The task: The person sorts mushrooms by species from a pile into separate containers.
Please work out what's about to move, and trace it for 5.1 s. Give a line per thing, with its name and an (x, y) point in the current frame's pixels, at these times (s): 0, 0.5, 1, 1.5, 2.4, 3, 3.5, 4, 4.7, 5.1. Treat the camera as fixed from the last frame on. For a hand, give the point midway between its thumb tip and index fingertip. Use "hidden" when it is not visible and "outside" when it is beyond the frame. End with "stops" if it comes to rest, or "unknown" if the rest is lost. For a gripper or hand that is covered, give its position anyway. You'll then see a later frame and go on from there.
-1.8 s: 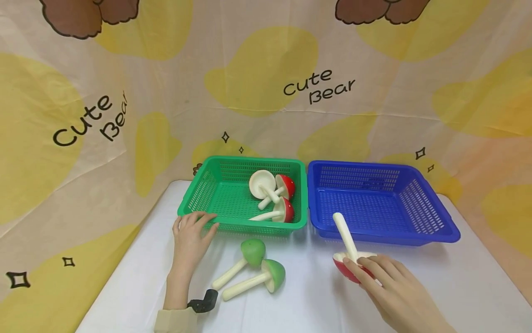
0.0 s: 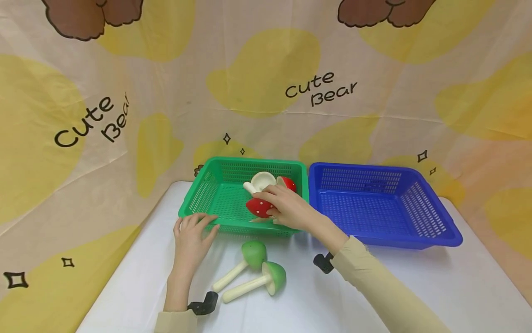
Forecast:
red-capped toy mushroom: (258, 203) (246, 204) (244, 210) stops
left hand: (215, 223) (214, 224) (215, 224) (214, 224) (215, 223) (228, 232) (258, 250) (287, 275) (285, 291) (279, 288)
right hand: (258, 204) (243, 203) (241, 207) (244, 210) (291, 218) (341, 231) (378, 232) (401, 234) (404, 237) (404, 238)

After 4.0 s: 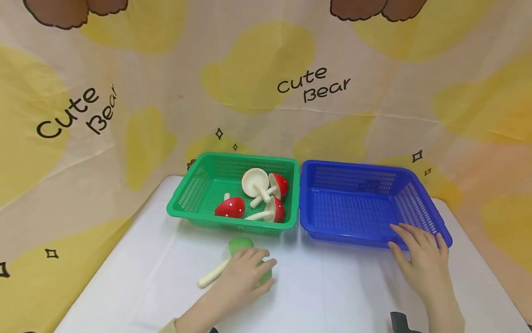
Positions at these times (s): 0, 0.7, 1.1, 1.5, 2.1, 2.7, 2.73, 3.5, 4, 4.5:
green-capped toy mushroom: (258, 276) (259, 275) (259, 275) (264, 268) (309, 244) (326, 214) (327, 212) (337, 188) (337, 200) (334, 200)
left hand: (271, 273) (270, 288) (264, 285) (272, 274) (317, 240) (335, 198) (335, 195) (343, 171) (343, 188) (337, 190)

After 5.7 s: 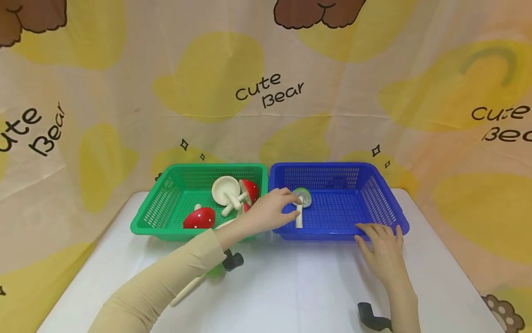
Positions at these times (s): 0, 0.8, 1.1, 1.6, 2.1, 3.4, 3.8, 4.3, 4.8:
green-capped toy mushroom: (208, 275) (208, 275) (208, 275) (211, 264) (214, 257) (242, 260) (255, 248) (277, 219) (297, 198)
left hand: (297, 210) (269, 244) (251, 250) (231, 259) (222, 265) (256, 259) (274, 239) (291, 208) (302, 182)

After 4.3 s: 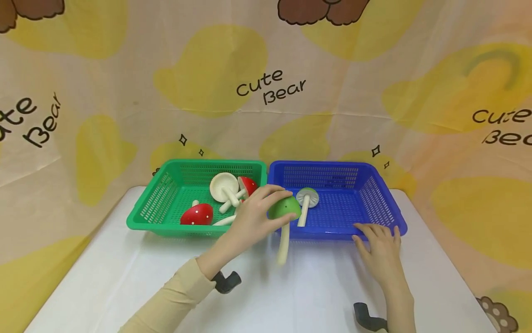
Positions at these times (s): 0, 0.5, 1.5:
green-capped toy mushroom: (285, 221) (298, 199) (294, 192)
left hand: (291, 207) (302, 181) (297, 178)

